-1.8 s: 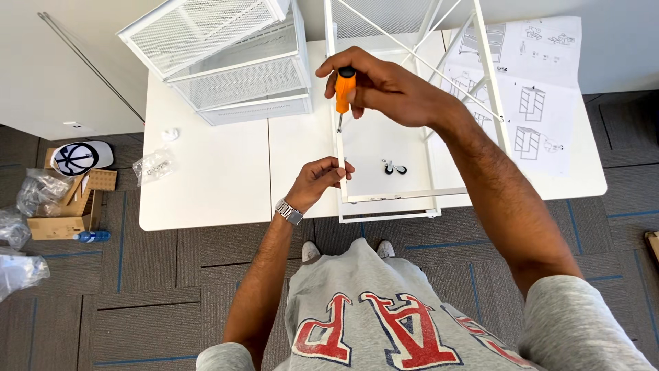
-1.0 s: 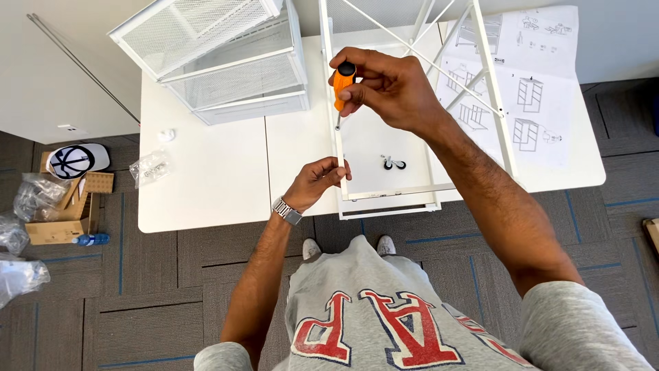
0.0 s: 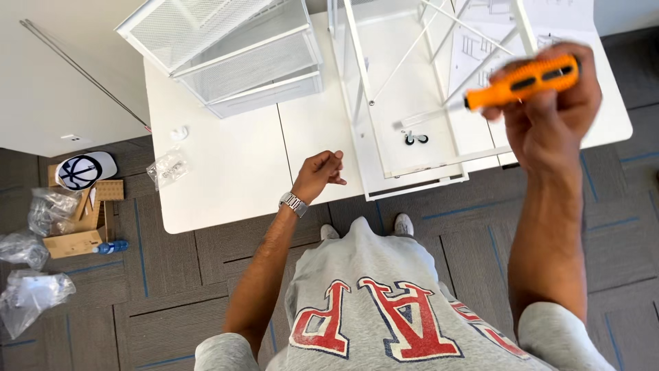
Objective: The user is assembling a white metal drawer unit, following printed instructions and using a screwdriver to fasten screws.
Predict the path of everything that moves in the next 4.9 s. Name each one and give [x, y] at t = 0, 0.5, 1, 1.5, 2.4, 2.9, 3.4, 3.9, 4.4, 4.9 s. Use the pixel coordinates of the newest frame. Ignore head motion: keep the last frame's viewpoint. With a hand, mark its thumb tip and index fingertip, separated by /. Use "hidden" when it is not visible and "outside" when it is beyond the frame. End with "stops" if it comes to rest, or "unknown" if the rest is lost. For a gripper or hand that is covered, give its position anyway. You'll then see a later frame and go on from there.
orange-handled screwdriver: [499, 93] [508, 212] [448, 147] [434, 129] [416, 133] [419, 133] [422, 134] [429, 138] [435, 143] [440, 144]
small dark screw: hidden hidden hidden hidden [375, 145] [375, 143] [375, 141] [393, 133] [406, 132] [403, 133]
left hand: [341, 154]/[338, 171] [347, 163]/[336, 180] [363, 161]/[359, 161] [362, 143]/[358, 141] [374, 147]/[372, 147] [375, 146]/[374, 146] [377, 143]/[376, 143] [388, 134]/[390, 132] [413, 135]/[410, 129] [420, 141]/[408, 125]
right hand: [537, 94]/[538, 66] [521, 197]/[510, 184] [459, 143]/[463, 142] [443, 131]/[445, 124] [424, 133]/[425, 127] [427, 133]/[428, 127] [432, 133]/[432, 129] [445, 137]/[438, 138] [453, 146]/[443, 143] [459, 148]/[447, 144]

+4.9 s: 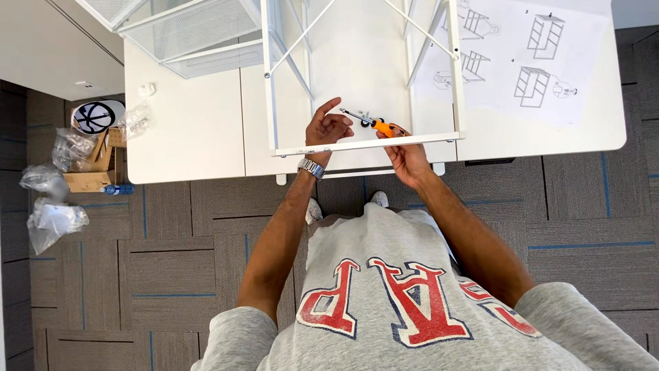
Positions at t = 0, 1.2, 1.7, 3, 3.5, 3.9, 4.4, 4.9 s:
orange-handled screwdriver: [380, 126] [581, 52] outside outside outside outside outside outside
small dark screw: [342, 109] [506, 26] [478, 32] [462, 47] stops
left hand: [347, 119]/[338, 101] [423, 168]/[435, 162] [460, 136]/[463, 125] stops
right hand: [397, 132]/[390, 127] [610, 64]/[640, 41] outside outside outside outside outside outside

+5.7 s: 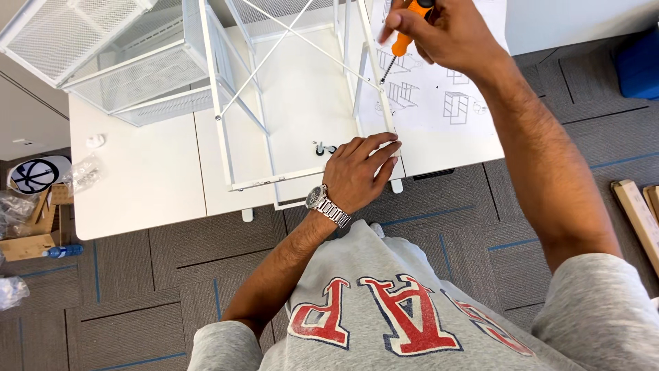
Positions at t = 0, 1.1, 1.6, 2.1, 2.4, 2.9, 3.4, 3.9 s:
right hand: [386, 18]/[396, 27] [395, 16]/[397, 24] [408, 15]/outside [407, 14]/[393, 7] [422, 1]/[391, 2] [416, 0]/[395, 7] [419, 4]/[396, 3] [406, 12]/outside

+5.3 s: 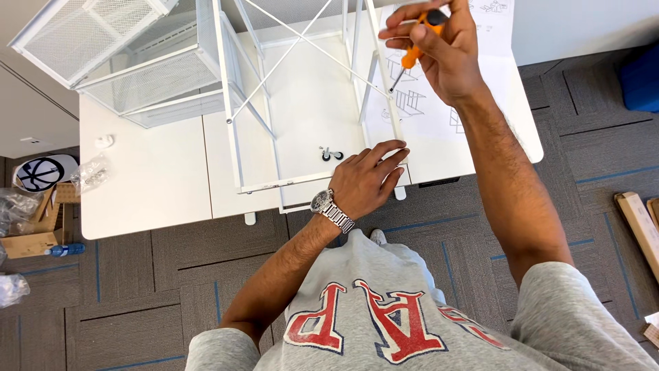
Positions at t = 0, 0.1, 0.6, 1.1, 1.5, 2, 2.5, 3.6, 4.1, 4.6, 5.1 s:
orange-handled screwdriver: [413, 54] [420, 49] [419, 52] [414, 48] [400, 55] [410, 49] [414, 52] [411, 53] [456, 40] [441, 68] [406, 66]
left hand: [399, 168]/[404, 152] [400, 168]/[404, 152] [399, 168]/[404, 152] [399, 169]/[404, 152] [399, 168]/[405, 152] [396, 165]/[405, 151] [396, 166]/[404, 152] [396, 167]/[405, 152] [393, 158]/[401, 143] [344, 120]/[354, 105] [292, 69]/[295, 58]
right hand: [419, 24]/[425, 14] [417, 27]/[436, 16] [422, 34]/[431, 13] [420, 24]/[420, 9] [413, 29]/[390, 23] [416, 19]/[414, 10] [434, 30]/[418, 7] [413, 48]/[423, 4] [486, 39]/[477, 31] [466, 67]/[450, 67] [432, 58]/[428, 54]

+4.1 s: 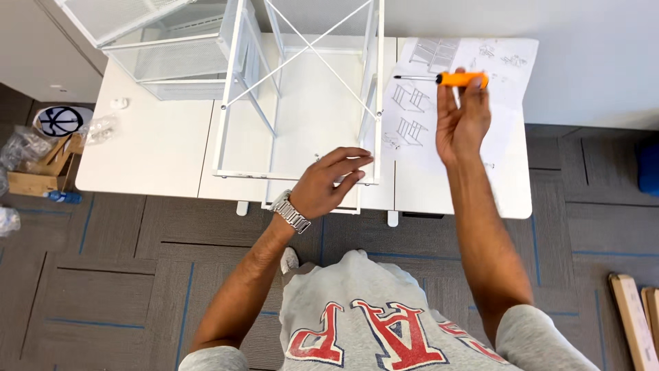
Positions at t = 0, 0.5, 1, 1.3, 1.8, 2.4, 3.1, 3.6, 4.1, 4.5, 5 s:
orange-handled screwdriver: [450, 79] [430, 102] [394, 92] [392, 92] [400, 92] [401, 96] [378, 148] [360, 161] [367, 164] [364, 163] [352, 156]
left hand: [362, 174]/[372, 162] [323, 128]/[334, 116] [291, 72]/[296, 62] [337, 40]/[342, 30] [342, 40]/[334, 45] [339, 37]/[330, 45] [288, 18]/[280, 11] [233, 178]/[236, 186] [317, 166]/[323, 159] [317, 160]/[318, 159] [314, 150]/[317, 149]
right hand: [476, 84]/[473, 76] [452, 106]/[440, 103] [416, 90]/[416, 85] [411, 87]/[412, 80] [419, 85]/[417, 81] [421, 89]/[419, 85] [386, 151]/[395, 145] [366, 160]/[374, 157] [374, 165]/[384, 163] [371, 164]/[380, 164] [358, 159]/[366, 155]

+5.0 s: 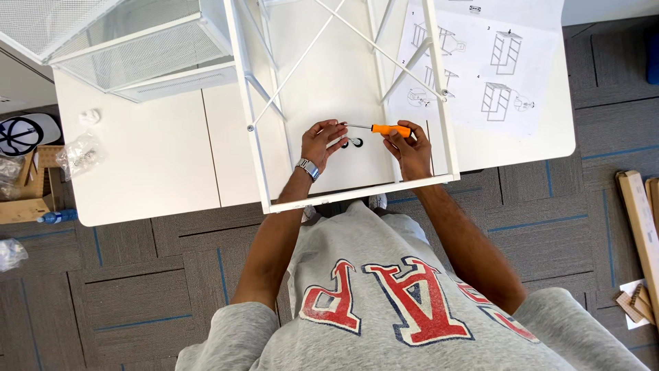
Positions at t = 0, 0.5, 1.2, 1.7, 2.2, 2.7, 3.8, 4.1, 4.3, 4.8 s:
orange-handled screwdriver: [383, 129] [384, 132] [391, 135] [452, 117] [506, 53] [508, 21] outside outside outside outside
small dark screw: [343, 125] [344, 126] [353, 118] [401, 78] [468, 20] outside outside outside outside outside
left hand: [333, 127]/[336, 124] [337, 125]/[340, 125] [349, 139]/[348, 124] [350, 231]/[351, 226] outside outside outside outside stops
right hand: [393, 132]/[399, 124] [396, 134]/[402, 127] [407, 141]/[403, 140] [465, 124]/[466, 115] [524, 61]/[521, 55] [526, 34]/[524, 24] outside outside outside outside

